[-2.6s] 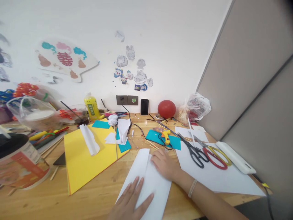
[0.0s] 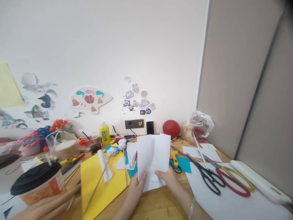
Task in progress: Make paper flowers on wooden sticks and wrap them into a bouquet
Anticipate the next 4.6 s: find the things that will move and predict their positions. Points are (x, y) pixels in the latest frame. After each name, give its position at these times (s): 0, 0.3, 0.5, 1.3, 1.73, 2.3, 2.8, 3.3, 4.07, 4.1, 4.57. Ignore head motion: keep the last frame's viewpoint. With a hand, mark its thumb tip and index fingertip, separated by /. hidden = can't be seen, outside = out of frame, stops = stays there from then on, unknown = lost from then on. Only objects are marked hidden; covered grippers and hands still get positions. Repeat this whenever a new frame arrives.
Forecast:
folded white wrapping paper: (153, 159) (151, 163) (149, 166) (152, 188) (148, 182) (149, 168) (146, 163) (147, 162) (147, 159) stops
left hand: (146, 171)/(147, 168) (144, 171)/(146, 169) (144, 173)/(148, 171) (140, 170)/(143, 170) (135, 163)/(136, 164) (142, 170)/(144, 169) (134, 164)/(140, 164) (145, 172)/(141, 166) (142, 169)/(140, 165) (140, 167)/(139, 164) (139, 166)/(139, 171)
right hand: (154, 170)/(155, 161) (154, 173)/(153, 164) (157, 170)/(156, 164) (161, 166)/(157, 166) (156, 180)/(154, 170) (157, 170)/(157, 162) (154, 175)/(159, 157) (153, 175)/(158, 159) (152, 177)/(154, 170) stops

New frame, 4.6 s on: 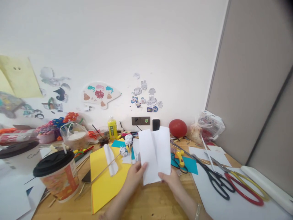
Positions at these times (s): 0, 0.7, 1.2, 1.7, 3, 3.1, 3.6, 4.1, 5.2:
folded white wrapping paper: (155, 154) (152, 158) (150, 158) (157, 160) (157, 160) (155, 160) (155, 161) (153, 159) (152, 162)
white paper flower on a stick: (129, 141) (129, 141) (129, 141) (129, 141) (160, 137) (158, 139) (157, 139) (155, 137) (152, 136)
left hand: (145, 162)/(145, 166) (147, 163)/(146, 164) (150, 168)/(145, 162) (152, 169)/(149, 164) (160, 179)/(159, 184) (160, 181)/(159, 186) (148, 164)/(142, 159) (155, 172)/(152, 166) (152, 169)/(151, 166)
right hand: (158, 172)/(160, 166) (161, 165)/(158, 165) (160, 166)/(158, 166) (159, 173)/(161, 163) (162, 164)/(162, 160) (159, 167)/(160, 163) (159, 170)/(160, 162) (160, 168)/(168, 156) (161, 168)/(167, 160)

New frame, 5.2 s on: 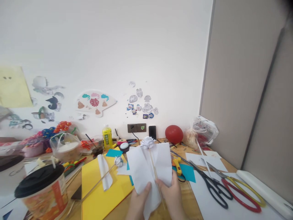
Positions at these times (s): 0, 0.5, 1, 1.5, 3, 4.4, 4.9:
white paper flower on a stick: (148, 144) (147, 146) (151, 142) (148, 144) (177, 117) hidden hidden
left hand: (149, 180)/(148, 176) (152, 184)/(151, 179) (148, 184)/(149, 179) (149, 184)/(150, 180) (153, 185)/(152, 182) unknown
right hand: (158, 178)/(164, 169) (157, 178)/(165, 168) (158, 176)/(161, 168) (159, 178)/(161, 184) (164, 148)/(163, 153) (107, 184)/(106, 179) (96, 197)/(95, 193)

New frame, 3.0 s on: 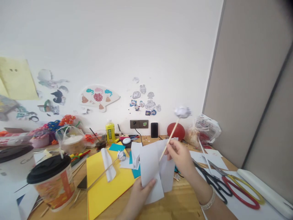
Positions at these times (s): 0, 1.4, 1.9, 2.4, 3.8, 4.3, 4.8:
folded white wrapping paper: (156, 169) hidden hidden (150, 166) (148, 165) (148, 167) (157, 174)
white paper flower on a stick: (182, 114) hidden hidden (145, 133) (145, 134) (137, 134) (139, 133)
blue and white paper flower on a stick: (121, 156) (121, 156) (117, 155) (208, 122) (159, 136) (151, 134) (155, 136)
right hand: (167, 144)/(166, 149) (111, 176)/(110, 171) (100, 187)/(100, 183) (160, 144)/(164, 137) (153, 165)/(153, 172) (151, 167)/(149, 170) (180, 157)/(175, 160)

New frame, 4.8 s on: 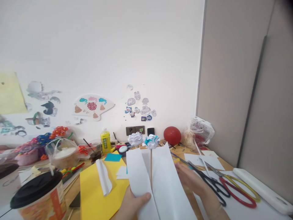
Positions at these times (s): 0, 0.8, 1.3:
folded white wrapping paper: (155, 183) (150, 178) (150, 180)
left hand: (149, 194)/(144, 181) (147, 186)/(143, 180) (151, 188)/(145, 181)
right hand: (177, 162)/(172, 166) (157, 177)/(158, 167) (157, 178)/(159, 172)

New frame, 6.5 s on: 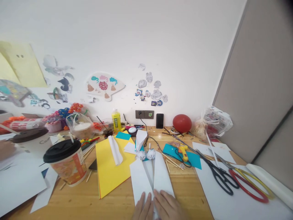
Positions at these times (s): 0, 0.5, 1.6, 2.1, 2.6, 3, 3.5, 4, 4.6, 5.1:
folded white wrapping paper: (150, 183) (150, 184) (152, 182) (151, 184) (151, 184) (151, 187) (151, 187) stops
right hand: (155, 215)/(153, 200) (155, 213)/(150, 200) (155, 213)/(149, 205) (163, 213)/(155, 190) (162, 198)/(159, 179) (162, 171)/(162, 159) (152, 199)/(146, 186) stops

